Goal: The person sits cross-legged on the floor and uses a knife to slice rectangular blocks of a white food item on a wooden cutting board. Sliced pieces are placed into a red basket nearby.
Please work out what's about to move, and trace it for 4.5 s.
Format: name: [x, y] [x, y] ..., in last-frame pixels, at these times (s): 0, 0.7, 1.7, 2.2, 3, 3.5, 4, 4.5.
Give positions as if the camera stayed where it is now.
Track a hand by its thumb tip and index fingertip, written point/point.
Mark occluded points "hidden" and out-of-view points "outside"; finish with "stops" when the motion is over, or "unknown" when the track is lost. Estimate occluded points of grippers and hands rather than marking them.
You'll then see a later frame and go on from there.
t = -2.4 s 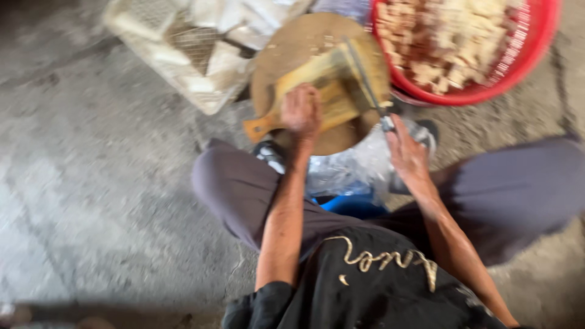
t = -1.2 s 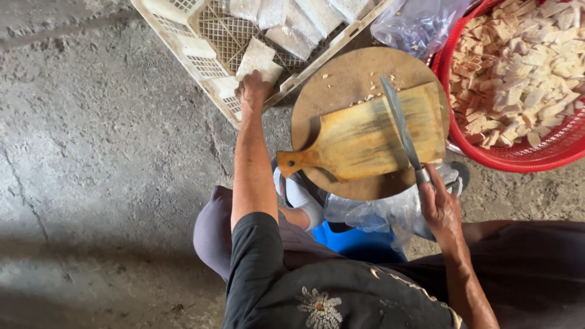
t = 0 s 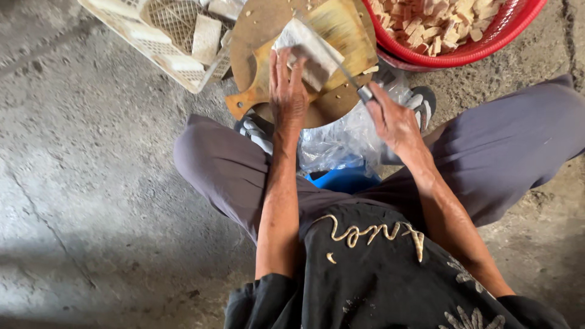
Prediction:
kitchen knife: [335, 60] [334, 73] [362, 61] [356, 71] [352, 74] [351, 75] [357, 75] [349, 68]
left hand: [293, 73]/[301, 58] [303, 68]/[296, 48] [299, 67]/[325, 33] [319, 84]/[306, 44] [324, 81]/[319, 42] [318, 73]/[318, 41] stops
right hand: [372, 104]/[374, 85] [363, 107]/[362, 84] [386, 116]/[391, 96] [376, 116]/[383, 94] [375, 121]/[380, 98] [373, 115]/[377, 90] [385, 121]/[388, 97] [372, 109]/[377, 84]

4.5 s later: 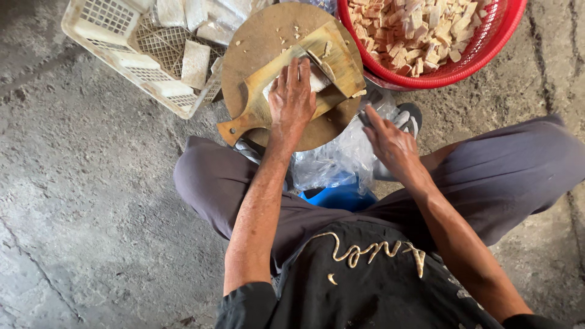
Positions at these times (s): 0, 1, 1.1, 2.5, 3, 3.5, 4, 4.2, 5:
kitchen knife: [339, 89] [341, 90] [341, 93] [335, 89] [361, 74] [327, 84] [389, 62] [342, 96] [314, 67]
right hand: [364, 129]/[367, 104] [369, 134]/[371, 110] [369, 135]/[370, 111] [362, 131]/[364, 108] [382, 118]/[385, 96] [354, 122]/[354, 98] [407, 105]/[410, 91] [371, 135]/[373, 113] [344, 109]/[344, 84]

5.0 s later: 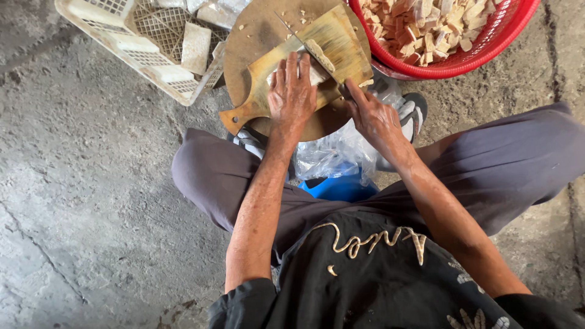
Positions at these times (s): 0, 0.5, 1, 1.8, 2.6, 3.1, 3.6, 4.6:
kitchen knife: [318, 60] [339, 87] [328, 78] [327, 78] [325, 80] [340, 98] [349, 85] [340, 96]
right hand: [348, 105]/[349, 79] [369, 132]/[372, 107] [356, 121]/[359, 96] [353, 117]/[354, 93] [352, 117]/[353, 93] [372, 138]/[372, 112] [371, 120]/[371, 100] [372, 136]/[373, 112]

